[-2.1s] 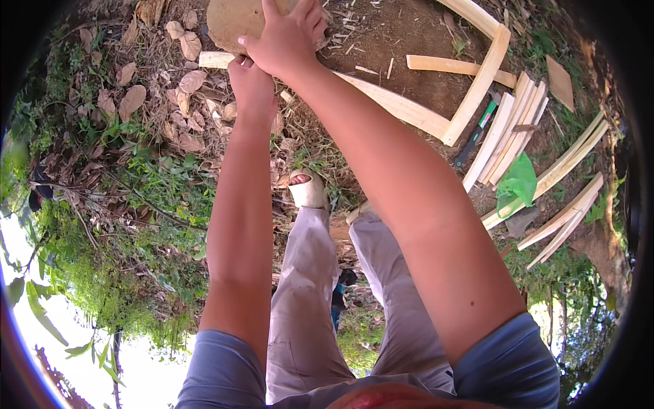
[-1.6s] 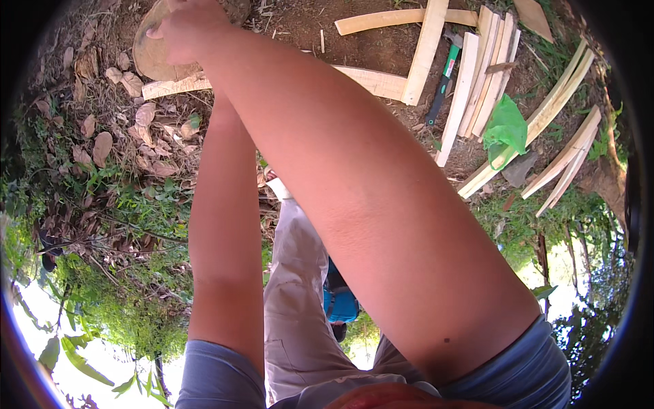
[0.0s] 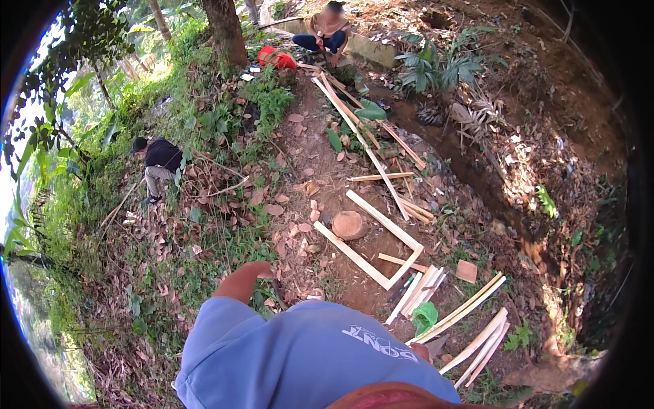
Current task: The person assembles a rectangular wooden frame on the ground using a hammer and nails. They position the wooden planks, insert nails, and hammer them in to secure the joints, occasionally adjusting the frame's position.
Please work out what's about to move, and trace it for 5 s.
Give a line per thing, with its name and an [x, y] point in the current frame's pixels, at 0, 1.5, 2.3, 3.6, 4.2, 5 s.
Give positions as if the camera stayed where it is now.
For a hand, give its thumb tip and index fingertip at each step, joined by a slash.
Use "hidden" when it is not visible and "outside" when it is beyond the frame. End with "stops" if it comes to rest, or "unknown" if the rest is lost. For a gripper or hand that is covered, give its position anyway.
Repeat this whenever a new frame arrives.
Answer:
left hand: [270, 278]/[265, 276] [284, 252]/[284, 249] [295, 118]/[283, 110] [325, 261]/[313, 260] [314, 226]/[312, 224] [409, 220]/[404, 221]
right hand: [410, 343]/[408, 342] [390, 341]/[390, 349] [403, 346]/[398, 350] [391, 370]/[386, 371] [367, 379]/[361, 380] [323, 343]/[323, 342]

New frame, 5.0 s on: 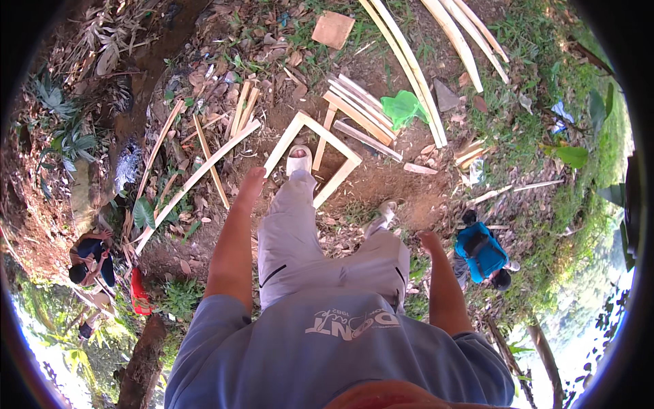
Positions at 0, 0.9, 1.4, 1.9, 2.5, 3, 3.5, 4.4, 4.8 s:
left hand: [263, 170]/[264, 172] [287, 133]/[286, 114] [338, 124]/[348, 115] [338, 111]/[349, 109] [295, 116]/[300, 103] [288, 94]/[292, 79] [285, 65]/[280, 48] [326, 112]/[328, 99] [317, 130]/[325, 122]
right hand: [417, 238]/[416, 234] [324, 208]/[327, 212] [301, 211]/[299, 212] [338, 177]/[343, 184] [339, 172]/[342, 182] [376, 259]/[378, 259] [287, 243]/[281, 261] [285, 246]/[280, 263] [313, 259]/[311, 263]

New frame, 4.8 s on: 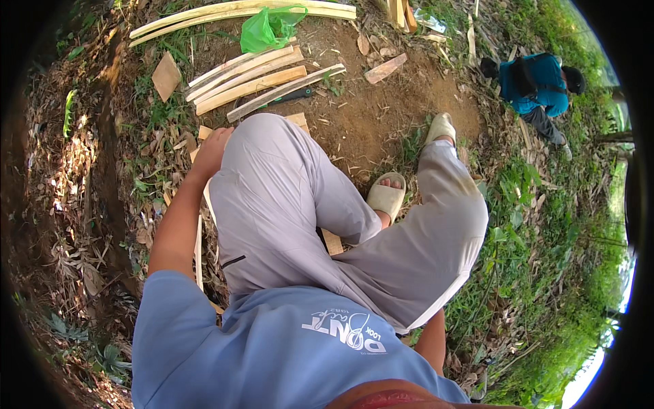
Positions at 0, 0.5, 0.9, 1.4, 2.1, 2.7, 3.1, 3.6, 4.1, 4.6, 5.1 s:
green and black claw hammer: [281, 99] [281, 99] [270, 104] [272, 100] [272, 100] [269, 98] [302, 74] [383, 107] [447, 124] [457, 123] [461, 135]
U-shaped wooden frame: [294, 121] [294, 121] [294, 121] [294, 121] [294, 121] [294, 121] [294, 121] [294, 121] [294, 121] [252, 129] [231, 90]
short plank with bark edge: [286, 89] [287, 83] [268, 92] [267, 88] [253, 50] [245, 56] stops
bunch of short pale planks: [245, 78] [245, 78] [245, 78] [246, 75] [240, 44] stops
green plastic bag: [269, 30] [269, 30] [269, 30] [269, 30] [254, 14] stops
left hand: [231, 146]/[230, 131] [263, 99]/[261, 86] [240, 111]/[243, 96] [266, 94]/[265, 68] [247, 59]/[257, 39] [255, 110]/[256, 103] [283, 94]/[282, 89] [353, 118]/[365, 103] [227, 185]/[206, 176] [224, 179]/[201, 172] [205, 142]/[184, 140]
right hand: [422, 292]/[426, 297] [489, 263]/[488, 262] [514, 206]/[520, 197] [452, 181]/[459, 164] [443, 184]/[449, 166] [445, 177]/[449, 171] [433, 163]/[440, 148] [399, 121]/[402, 114] [455, 141]/[461, 142] [467, 143]/[470, 147] [467, 152]/[471, 158]

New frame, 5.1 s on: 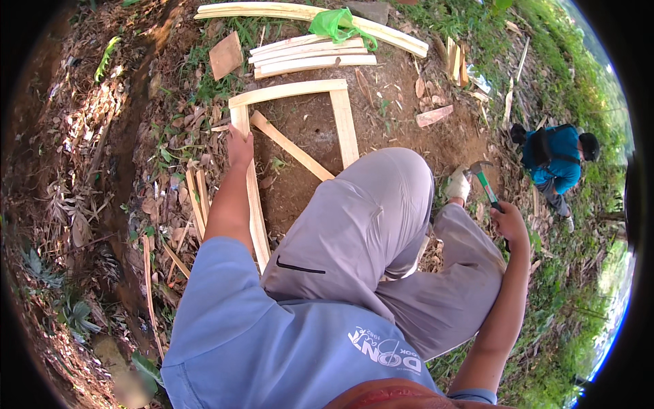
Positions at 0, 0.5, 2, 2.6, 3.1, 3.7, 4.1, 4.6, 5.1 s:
green and black claw hammer: [490, 194] [481, 169] [463, 145] [456, 154] [458, 164] [456, 161] [450, 147] [446, 148] [423, 149]
short plank with bark edge: [315, 62] [315, 62] [325, 66] [324, 76] stops
short tan plank: [293, 149] [285, 141] hidden [314, 86] stops
left hand: [250, 133]/[228, 123] [302, 164]/[308, 154] [324, 71]/[325, 42] [347, 38]/[351, 36] [326, 30]/[323, 29] [333, 28]/[330, 27] [335, 23]/[331, 21] [212, 161]/[212, 162] [247, 182]/[239, 195]
right hand: [492, 210]/[493, 216] [482, 184]/[484, 190] [471, 166]/[473, 168] [465, 171]/[469, 179] [467, 180]/[476, 187] [463, 176]/[469, 182] [457, 162]/[466, 173] [452, 162]/[461, 176] [424, 161]/[432, 171]

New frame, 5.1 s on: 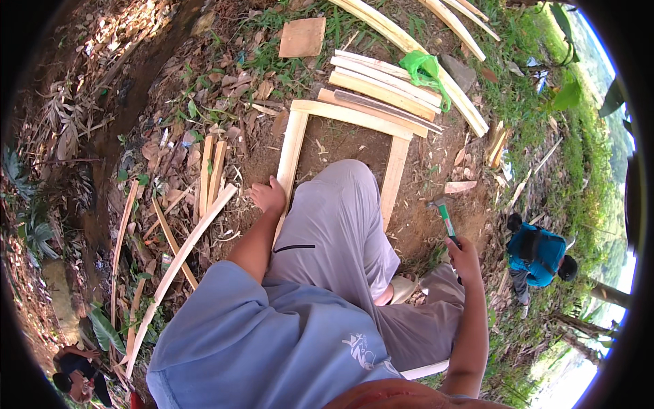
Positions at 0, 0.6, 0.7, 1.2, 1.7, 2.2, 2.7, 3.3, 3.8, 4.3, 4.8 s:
green and black claw hammer: [450, 227] [426, 167] [423, 161] [375, 75] [421, 94] [490, 198] [499, 210] [500, 218] [483, 213] [410, 208] [405, 206]
U-shaped wooden frame: [354, 117] [354, 117] [354, 117] [354, 117] [354, 117] [354, 117] [354, 117] [350, 113] [353, 114] [357, 115] [368, 120]
left hand: [269, 177]/[255, 185] [253, 202]/[244, 212] [253, 202]/[244, 212] [252, 206]/[246, 215] [251, 208]/[245, 218] [241, 187]/[231, 196] [272, 168]/[269, 180] [291, 182]/[269, 182] [293, 181]/[275, 180] stops
right hand: [446, 238]/[447, 247] [425, 183]/[429, 194] [422, 175]/[426, 186] [376, 85]/[383, 94] [423, 106]/[427, 115] [481, 202]/[480, 213] [493, 217]/[490, 229] [494, 223]/[491, 235] [472, 218]/[471, 232] [392, 206]/[395, 215] [385, 205]/[388, 211]

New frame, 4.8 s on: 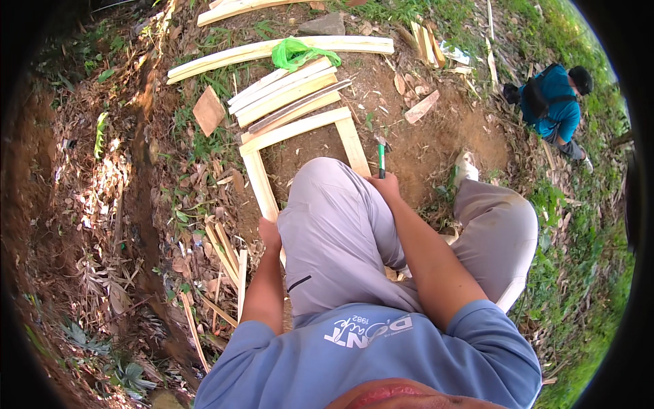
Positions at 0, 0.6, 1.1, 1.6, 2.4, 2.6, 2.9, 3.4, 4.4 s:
green and black claw hammer: [382, 166] [386, 167] [412, 80] [445, 79] [466, 92] [465, 93] [465, 94] [466, 96] [458, 97]
small metal nail: hidden hidden hidden hidden [326, 112] [335, 118] stops
left hand: [282, 212]/[269, 221] [274, 215]/[262, 223] [251, 179]/[257, 188] [313, 111]/[313, 114] [325, 111]/[328, 109] [334, 114]/[335, 109] [333, 117]/[334, 110] [338, 114]/[340, 113] [333, 115]/[332, 117]
right hand: [364, 179]/[373, 181] [369, 174]/[378, 185] [399, 85]/[405, 97] [438, 80]/[448, 93] [460, 97]/[472, 110] [460, 98]/[473, 112] [460, 100]/[472, 112] [461, 102]/[473, 114] [453, 102]/[465, 113]

